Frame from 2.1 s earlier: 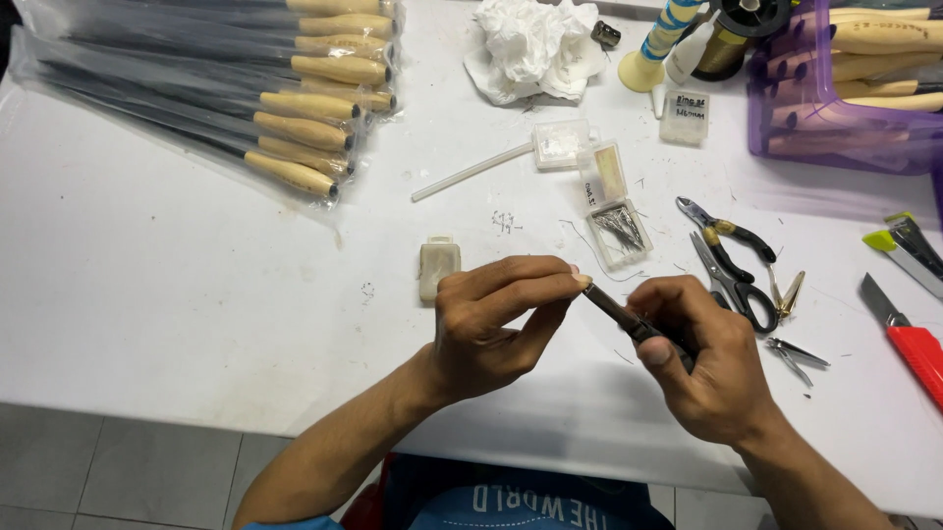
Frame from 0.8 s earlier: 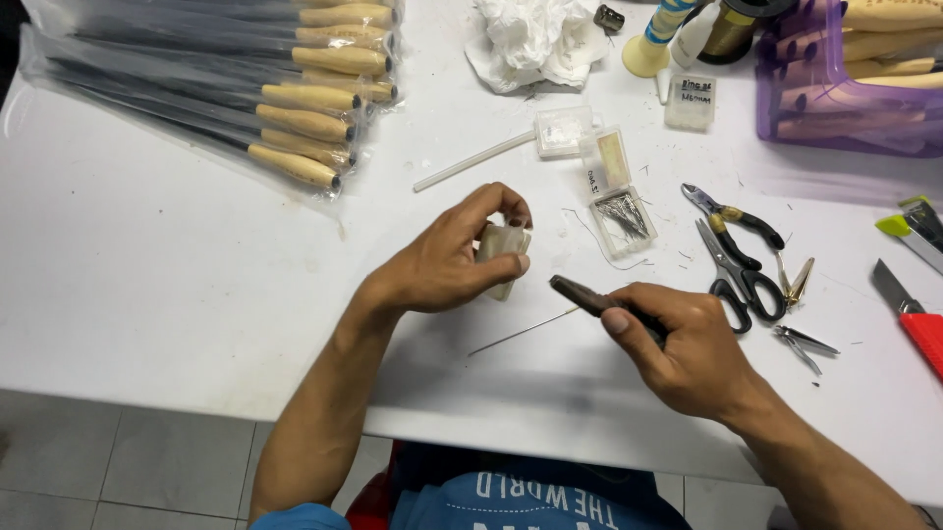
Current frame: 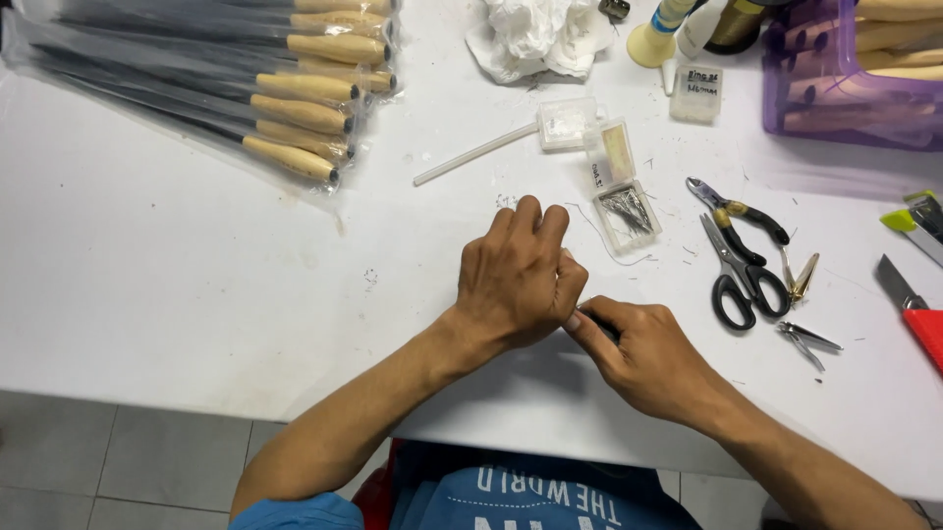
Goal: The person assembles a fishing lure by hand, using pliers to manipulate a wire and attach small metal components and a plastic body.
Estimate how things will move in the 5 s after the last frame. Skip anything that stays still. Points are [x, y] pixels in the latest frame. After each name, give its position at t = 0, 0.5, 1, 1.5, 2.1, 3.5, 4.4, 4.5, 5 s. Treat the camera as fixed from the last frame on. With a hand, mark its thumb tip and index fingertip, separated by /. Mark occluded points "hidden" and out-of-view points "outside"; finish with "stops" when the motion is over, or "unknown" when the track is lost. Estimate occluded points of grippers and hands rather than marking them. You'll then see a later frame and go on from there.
large black-handled rusty pliers: [601, 324] [636, 274] [632, 291] [639, 296] [648, 289] [638, 299] [645, 274] [648, 271] [830, 220]
left hand: [565, 264]/[555, 245] [473, 244]/[439, 195] [579, 251]/[579, 226] [580, 268]/[587, 257] [574, 268]/[577, 255] [567, 276]/[574, 266] [487, 193]/[490, 194] [484, 192]/[492, 193] [530, 250]/[529, 219]
right hand: [563, 308]/[573, 337] [612, 291]/[659, 259] [605, 307]/[647, 336] [613, 304]/[655, 333] [638, 266]/[683, 329] [612, 306]/[647, 319] [627, 282]/[669, 304] [628, 281]/[667, 296] [790, 230]/[826, 276]

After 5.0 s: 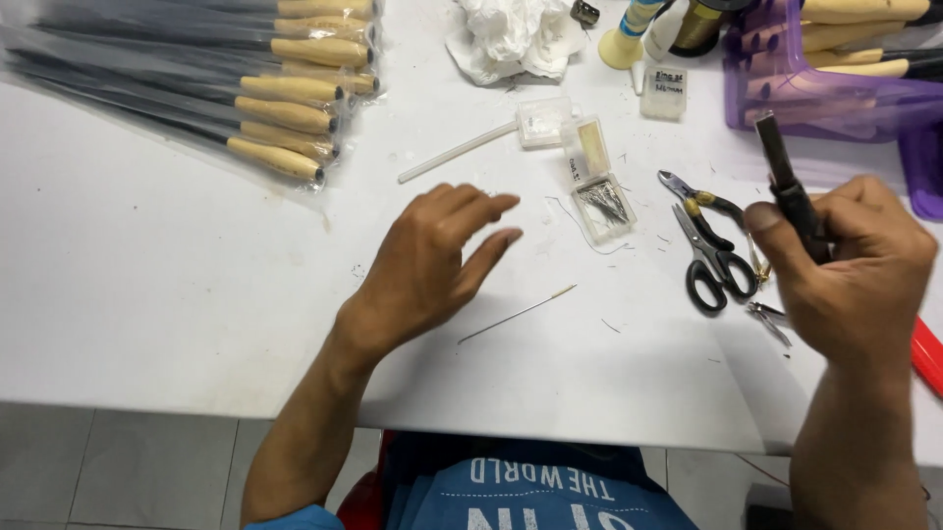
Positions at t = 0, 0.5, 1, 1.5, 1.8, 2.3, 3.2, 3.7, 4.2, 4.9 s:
large black-handled rusty pliers: [790, 194] [820, 278] [833, 278] stops
thin straight metal wire: [517, 314] [517, 314] [517, 314] [531, 312] [532, 320] [531, 322] [540, 335] [547, 341] [728, 293] [861, 200]
left hand: [516, 233]/[513, 203] [356, 333]/[354, 300] [360, 369]/[353, 339] [516, 317]/[503, 317] [521, 324]/[504, 323] [518, 327]/[511, 325] [516, 336]/[511, 334] [526, 332]/[513, 333] [513, 337]/[505, 282] unknown
right hand: [756, 208]/[789, 250] [808, 304]/[828, 289] [794, 364]/[805, 338] [685, 376]/[685, 339] [663, 232]/[644, 177] [650, 219]/[626, 173] [567, 334]/[566, 316] [572, 350]/[573, 333] [740, 308]/[735, 290] [889, 243]/[888, 234]

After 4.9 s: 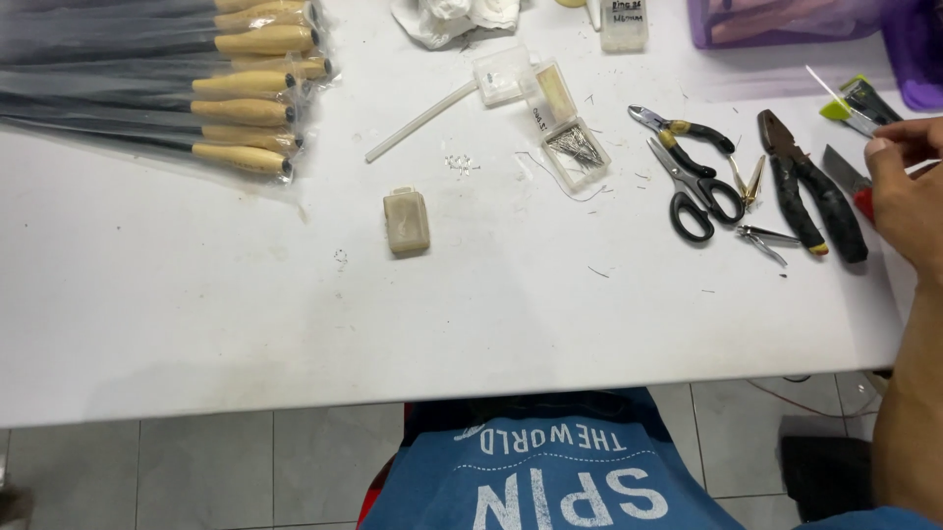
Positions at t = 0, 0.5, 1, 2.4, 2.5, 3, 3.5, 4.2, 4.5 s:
thin straight metal wire: [846, 103] [836, 112] [821, 111] stops
right hand: [880, 144]/[879, 135] [881, 142]/[878, 135] [830, 125]/[837, 124] [676, 142]/[680, 117] stops

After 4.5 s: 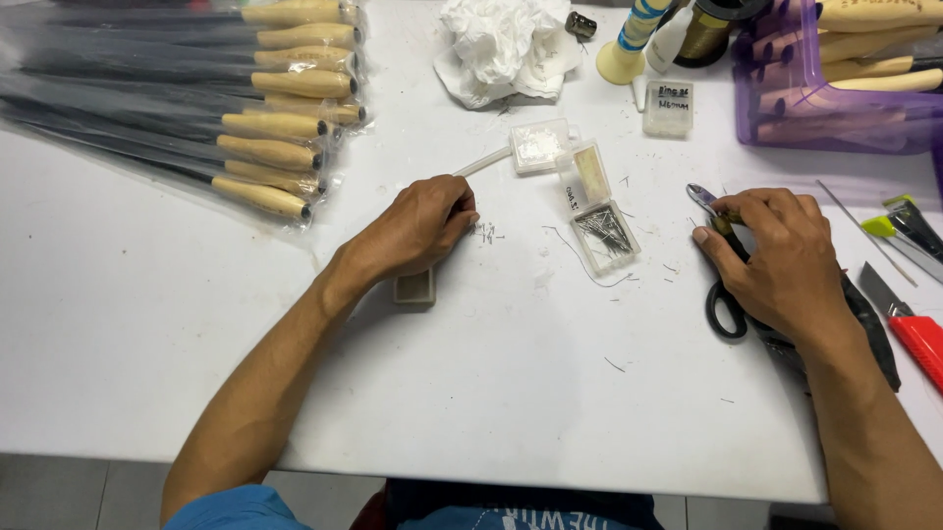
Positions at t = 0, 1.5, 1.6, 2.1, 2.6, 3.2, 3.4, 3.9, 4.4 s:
clear hinged box of metal pins: [604, 237] [604, 237] [604, 237] [599, 239] [596, 235] [595, 234] [596, 234] [610, 222] [720, 97]
left hand: [470, 214]/[462, 215] [451, 208]/[465, 190] [449, 207]/[462, 187] [430, 226]/[436, 204] [429, 223]/[433, 202] [429, 228]/[433, 207] [428, 228]/[432, 207] [426, 228]/[432, 210] [425, 233]/[426, 212]
right hand: [702, 234]/[717, 206] [562, 173]/[603, 127] [550, 181]/[605, 124] [553, 174]/[599, 132] [594, 269]/[612, 208] [585, 298]/[601, 240] [580, 268]/[597, 201] [597, 243]/[611, 187] [687, 116]/[728, 86]

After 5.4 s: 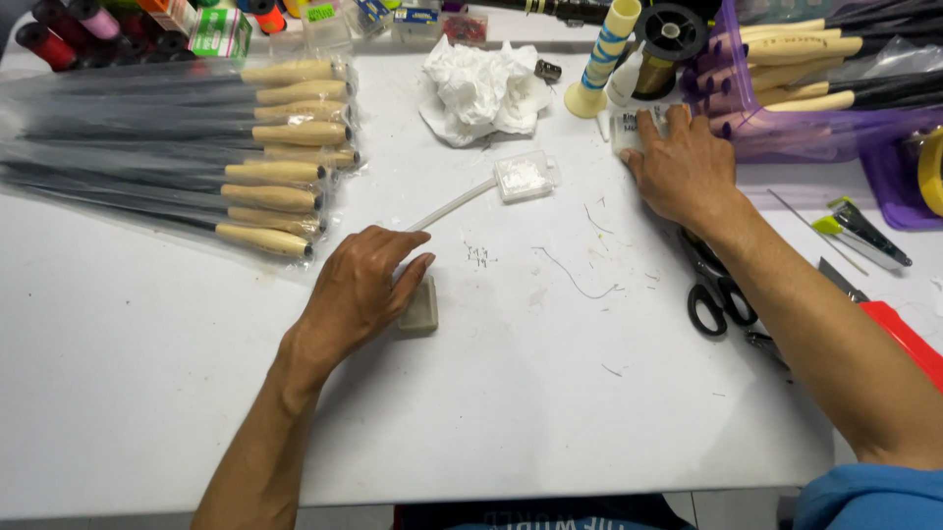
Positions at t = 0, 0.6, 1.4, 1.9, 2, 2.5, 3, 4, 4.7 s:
small beige plastic case: [418, 306] [418, 306] [418, 306] [418, 306] [418, 306] [418, 306] [418, 306] [422, 306] [476, 256]
left hand: [427, 259]/[428, 243] [428, 257]/[428, 240] [428, 257]/[428, 238] [428, 259]/[428, 240] [428, 260]/[425, 240] [429, 259]/[426, 239] [426, 254]/[425, 239] [419, 341]/[424, 281] [478, 285]/[477, 220]
right hand: [626, 152]/[644, 119] [610, 140]/[613, 131] [599, 140]/[613, 136] [565, 117]/[577, 130] [546, 99]/[557, 113] [554, 118]/[563, 134] [605, 206]/[606, 192] [742, 231]/[744, 230] [733, 241]/[737, 242]

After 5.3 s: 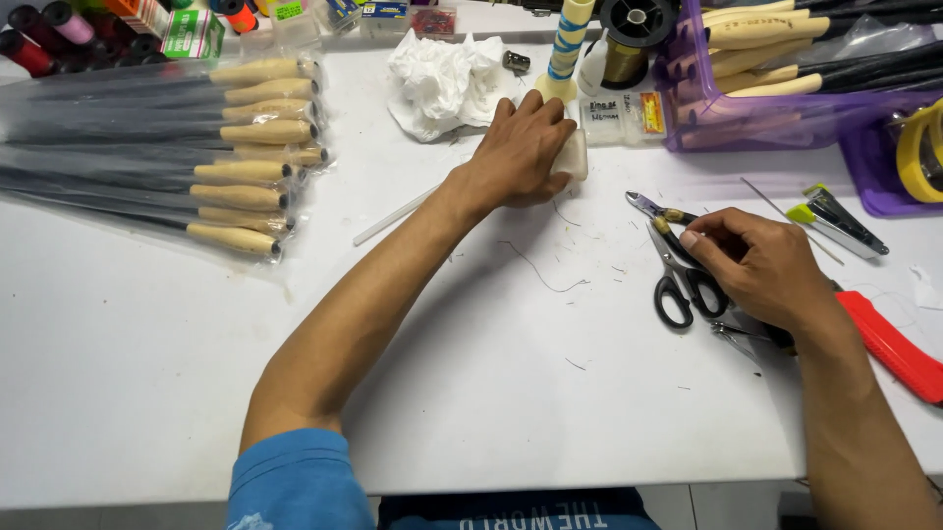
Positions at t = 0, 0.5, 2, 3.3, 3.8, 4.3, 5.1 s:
translucent white plastic stick: [395, 218] [395, 218] [461, 195] [514, 181] stops
left hand: [565, 181]/[555, 146] [564, 172]/[558, 126] [423, 210]/[432, 197] unknown

